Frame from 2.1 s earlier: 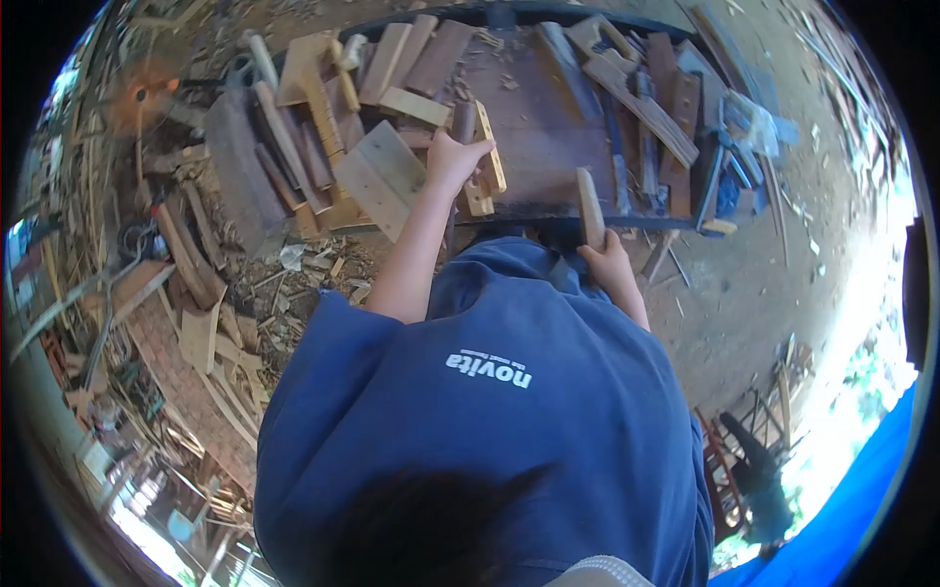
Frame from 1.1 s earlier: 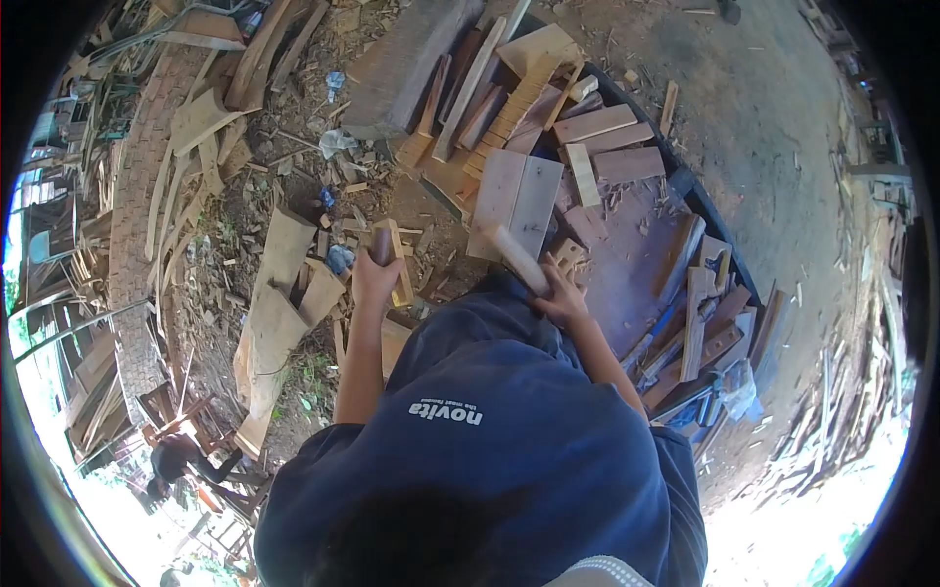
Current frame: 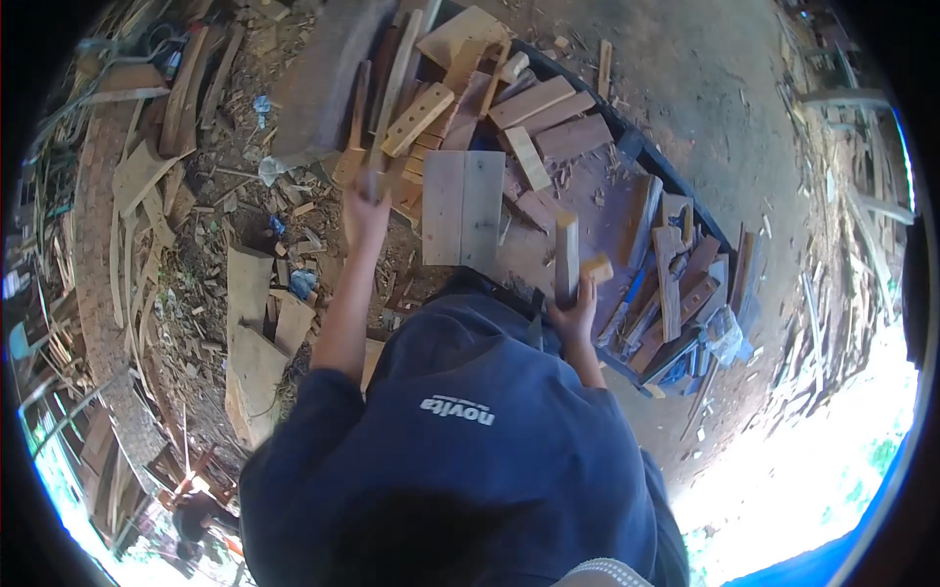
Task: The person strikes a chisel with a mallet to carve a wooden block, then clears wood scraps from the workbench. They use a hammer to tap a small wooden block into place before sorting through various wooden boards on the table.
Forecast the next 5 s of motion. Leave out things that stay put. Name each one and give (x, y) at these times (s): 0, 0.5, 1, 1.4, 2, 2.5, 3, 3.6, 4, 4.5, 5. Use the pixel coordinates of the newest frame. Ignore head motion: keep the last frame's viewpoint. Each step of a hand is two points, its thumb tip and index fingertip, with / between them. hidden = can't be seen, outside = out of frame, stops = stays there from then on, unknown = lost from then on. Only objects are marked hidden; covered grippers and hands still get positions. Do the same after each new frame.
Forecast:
wooden-handled chisel: (372, 183) (378, 182) (385, 181) (391, 180) (407, 141) (420, 193) (462, 235) (494, 250) (477, 241) (510, 237) (497, 244)
yellow wooden block with holes: (417, 119) (454, 98) stops
yellow wooden block with holes: (595, 271) (415, 126) (412, 128) (458, 90) stops
wooden club mallet: (567, 261) (413, 64) (441, 76) (418, 102) stops
claw hammer: (681, 349) (681, 349) (681, 349) (681, 349) (681, 349) (687, 353) (691, 361) (697, 373) (700, 365) (699, 360) (689, 369)
long dark wooden plank: (701, 330) (701, 330) (701, 330) (701, 330) (701, 330) (695, 330) (706, 349) (700, 336) (697, 341) (686, 345) (689, 345)
blue cloth: hidden hidden (674, 371) (674, 371) (674, 371) (674, 371) (657, 403) (628, 369) stops
left hand: (391, 190)/(357, 181) (370, 350)/(349, 337) (358, 295)/(338, 277) (420, 191)/(388, 181) (438, 149)/(402, 142) (440, 207)/(413, 194) (472, 249)/(458, 235) (503, 261)/(491, 248) (488, 253)/(472, 237) (515, 252)/(504, 238) (503, 259)/(498, 234)
right hand: (553, 301)/(577, 273) (431, 105)/(455, 85) (437, 100)/(453, 86) (486, 156)/(477, 154) (655, 375)/(654, 371) (652, 364)/(676, 373) (686, 398)/(680, 385) (668, 383)/(668, 381) (667, 379)/(673, 375) (680, 356)/(683, 362) (665, 330)/(673, 335)

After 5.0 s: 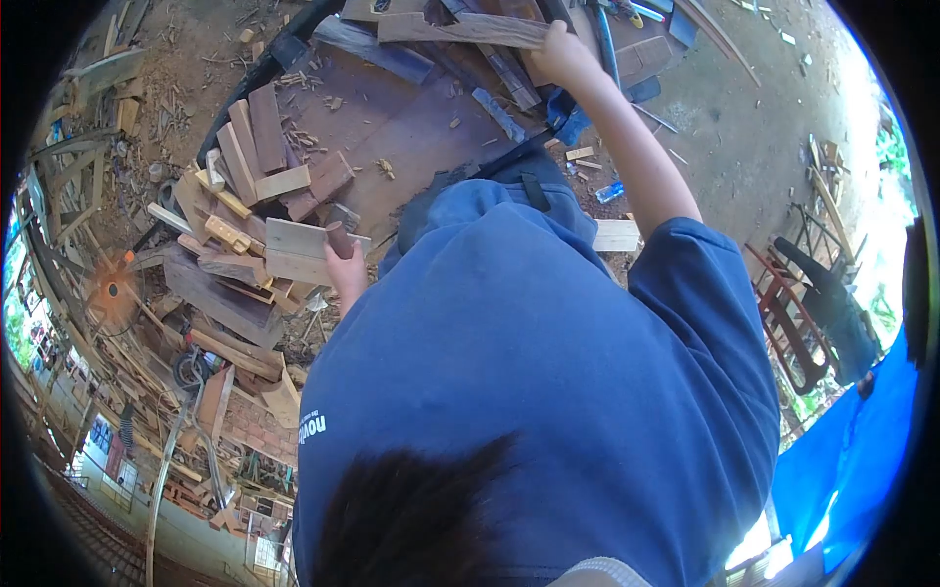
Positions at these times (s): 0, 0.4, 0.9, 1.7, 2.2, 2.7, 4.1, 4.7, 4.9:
wooden-handled chisel: (341, 242) (339, 240) (341, 239) (342, 244) (344, 242) (345, 239) (302, 218) (324, 150) (390, 137)
reddish plank with mortise holes: (526, 29) (523, 28) (522, 29) (604, 17) (424, 118) (380, 125) (388, 140) stops
left hand: (356, 241)/(335, 236) (356, 239)/(329, 233) (355, 238)/(329, 229) (352, 247)/(330, 234) (348, 247)/(328, 236) (347, 250)/(327, 240) (303, 226)/(292, 228) (335, 165)/(329, 162) (382, 152)/(378, 147)
right hand: (534, 52)/(555, 36) (535, 64)/(551, 27) (539, 67)/(547, 28) (630, 60)/(640, 45) (512, 125)/(506, 132) (422, 157)/(399, 144) (440, 135)/(414, 122) (382, 212)/(376, 181) (425, 180)/(412, 167)

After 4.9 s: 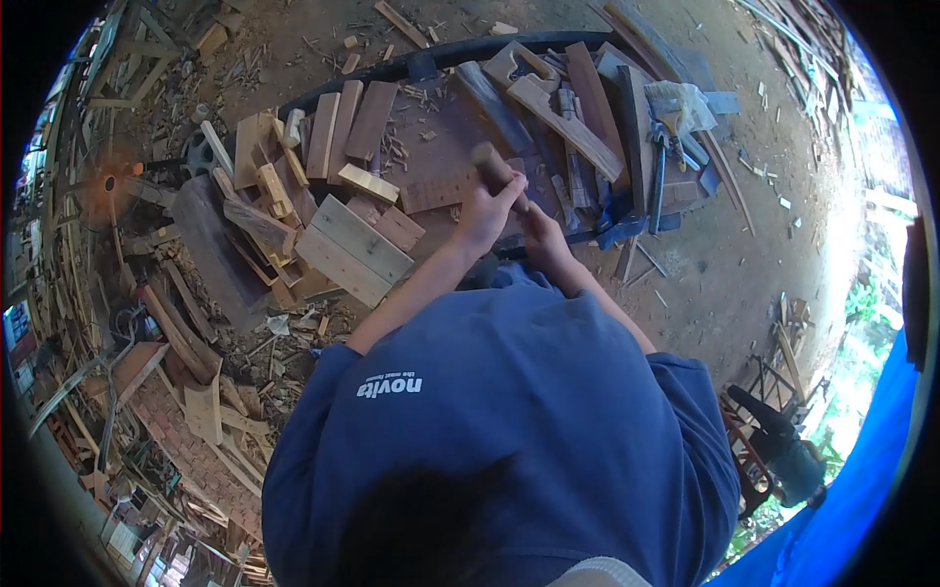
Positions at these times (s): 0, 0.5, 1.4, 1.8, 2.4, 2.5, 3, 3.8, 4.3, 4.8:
wooden-handled chisel: (499, 176) (526, 212) (281, 192) (278, 201) stops
claw hammer: (660, 179) (660, 179) (662, 156) (679, 188) (675, 198) (674, 188) (668, 184) (615, 220) (585, 221) (549, 202)
left hand: (515, 177)/(509, 173) (529, 186)/(522, 182) (252, 213)/(256, 228) (485, 81)/(480, 77) (529, 72)/(525, 67) (527, 70)/(522, 68) (535, 62)/(529, 59) (517, 174)/(514, 170) (518, 178)/(517, 176) (514, 184)/(512, 176)
right hand: (520, 220)/(513, 206) (549, 249)/(544, 239) (653, 178)/(660, 183) (678, 206)/(665, 212) (672, 225)/(657, 229) (674, 213)/(658, 218) (672, 208)/(658, 214) (626, 238)/(613, 251) (588, 246)/(589, 254) (555, 226)/(558, 224)

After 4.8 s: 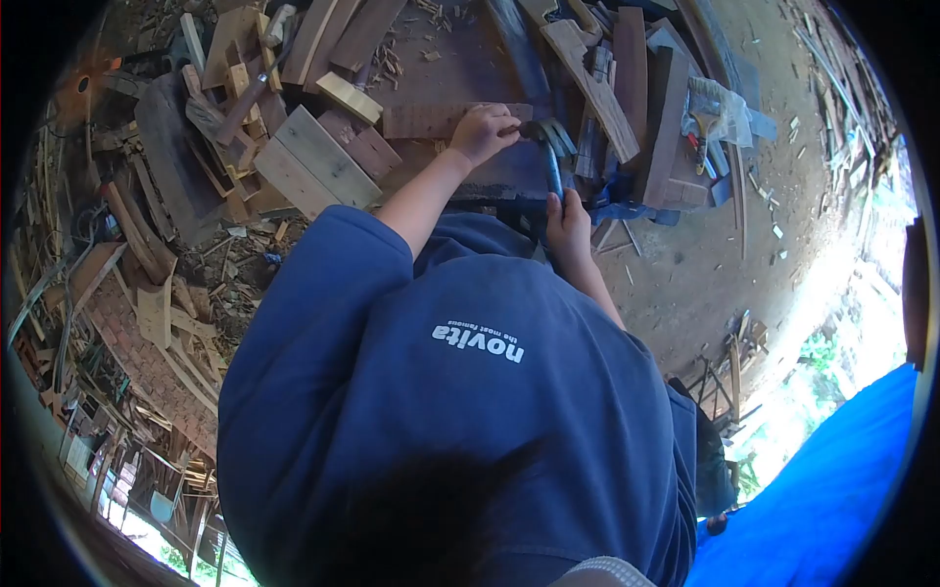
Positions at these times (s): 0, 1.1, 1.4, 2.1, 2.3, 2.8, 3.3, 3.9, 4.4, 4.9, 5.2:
left hand: (517, 134)/(517, 125) (513, 133)/(513, 127) (516, 134)/(514, 128) (514, 134)/(513, 128) (515, 134)/(512, 127) (512, 131)/(511, 127) (503, 117)/(504, 116) (505, 117)/(505, 113) (517, 133)/(517, 128) stops

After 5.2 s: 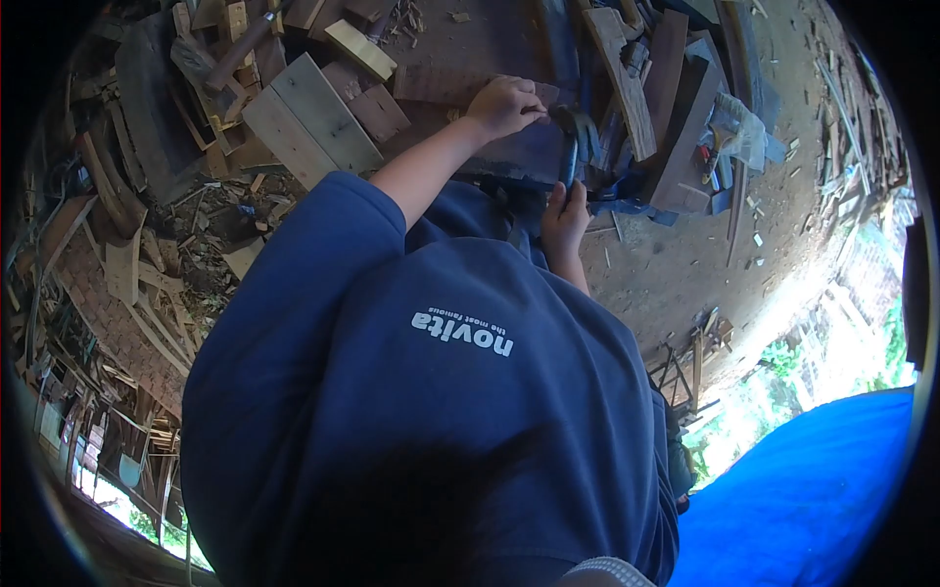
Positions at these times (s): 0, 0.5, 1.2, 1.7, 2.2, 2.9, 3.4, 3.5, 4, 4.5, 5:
claw hammer: (570, 157) (567, 159) (563, 160) (576, 205) (551, 192) (570, 189) (570, 191) (572, 192) (575, 193) (574, 197) (561, 211)
notched wooden plank: (623, 82) (623, 82) (623, 82) (623, 82) (623, 82) (623, 82) (623, 82) (627, 85) (663, 121) stops
weathered gray wood piece: (557, 40) (557, 40) (557, 40) (557, 40) (557, 40) (557, 40) (557, 40) (557, 40) (557, 40) (561, 27) (541, 10)
left hand: (541, 115)/(537, 110) (533, 105)/(531, 102) (533, 103)/(530, 101) (550, 122)/(551, 114) (553, 112)/(556, 97) (554, 120)/(556, 97) (602, 93)/(590, 70) (627, 83)/(602, 65) (658, 101)/(654, 75) (573, 57)/(550, 46) (563, 54)/(515, 23)
right hand: (558, 184)/(567, 178) (552, 183)/(562, 178) (549, 183)/(556, 182) (565, 228)/(565, 229) (539, 213)/(547, 220) (561, 208)/(564, 216) (563, 212)/(566, 214) (565, 213)/(568, 217) (570, 218)/(572, 221) (570, 223)/(573, 224) (553, 231)/(561, 228)

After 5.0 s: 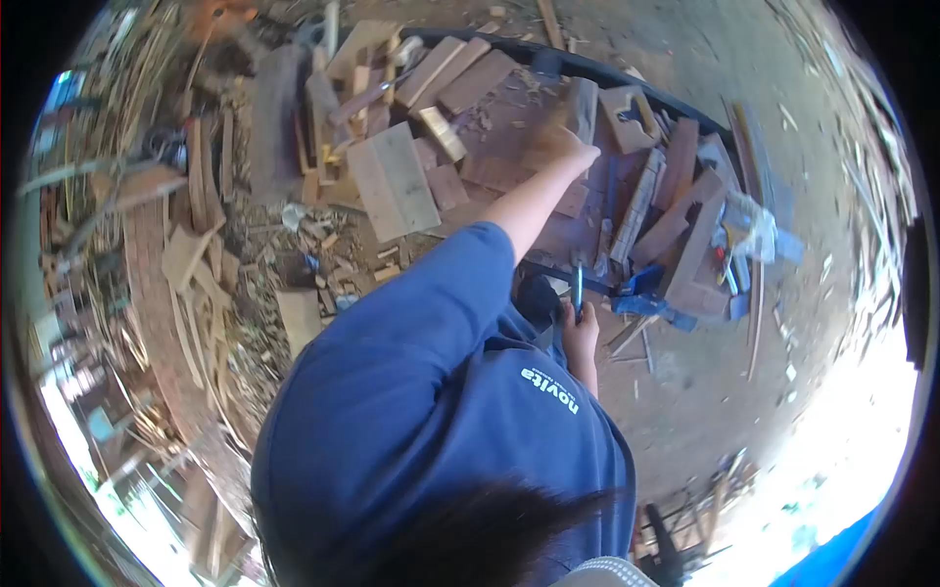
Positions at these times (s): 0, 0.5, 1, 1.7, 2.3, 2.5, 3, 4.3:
claw hammer: (577, 288) (593, 241) (588, 227) (582, 207) hidden hidden hidden hidden
weathered gray wood piece: (577, 120) (479, 197) (595, 193) (609, 210) stops
pale square wooden board: (392, 182) (392, 182) (392, 182) (391, 182) (386, 180) (337, 161) (276, 215) (377, 217)
left hand: (591, 157)/(557, 131) (478, 237)/(452, 203) (575, 236)/(561, 191) (378, 180)/(342, 191) (348, 165)/(361, 168) (291, 163)/(303, 157) (251, 231)/(257, 230) (376, 240)/(378, 243)
right hand: (568, 304)/(577, 305) (582, 263)/(592, 259) (582, 245)/(595, 233) (608, 224)/(620, 217) (413, 183)/(421, 178) (355, 189)/(357, 177) (272, 199)/(285, 197) (338, 208)/(321, 183)

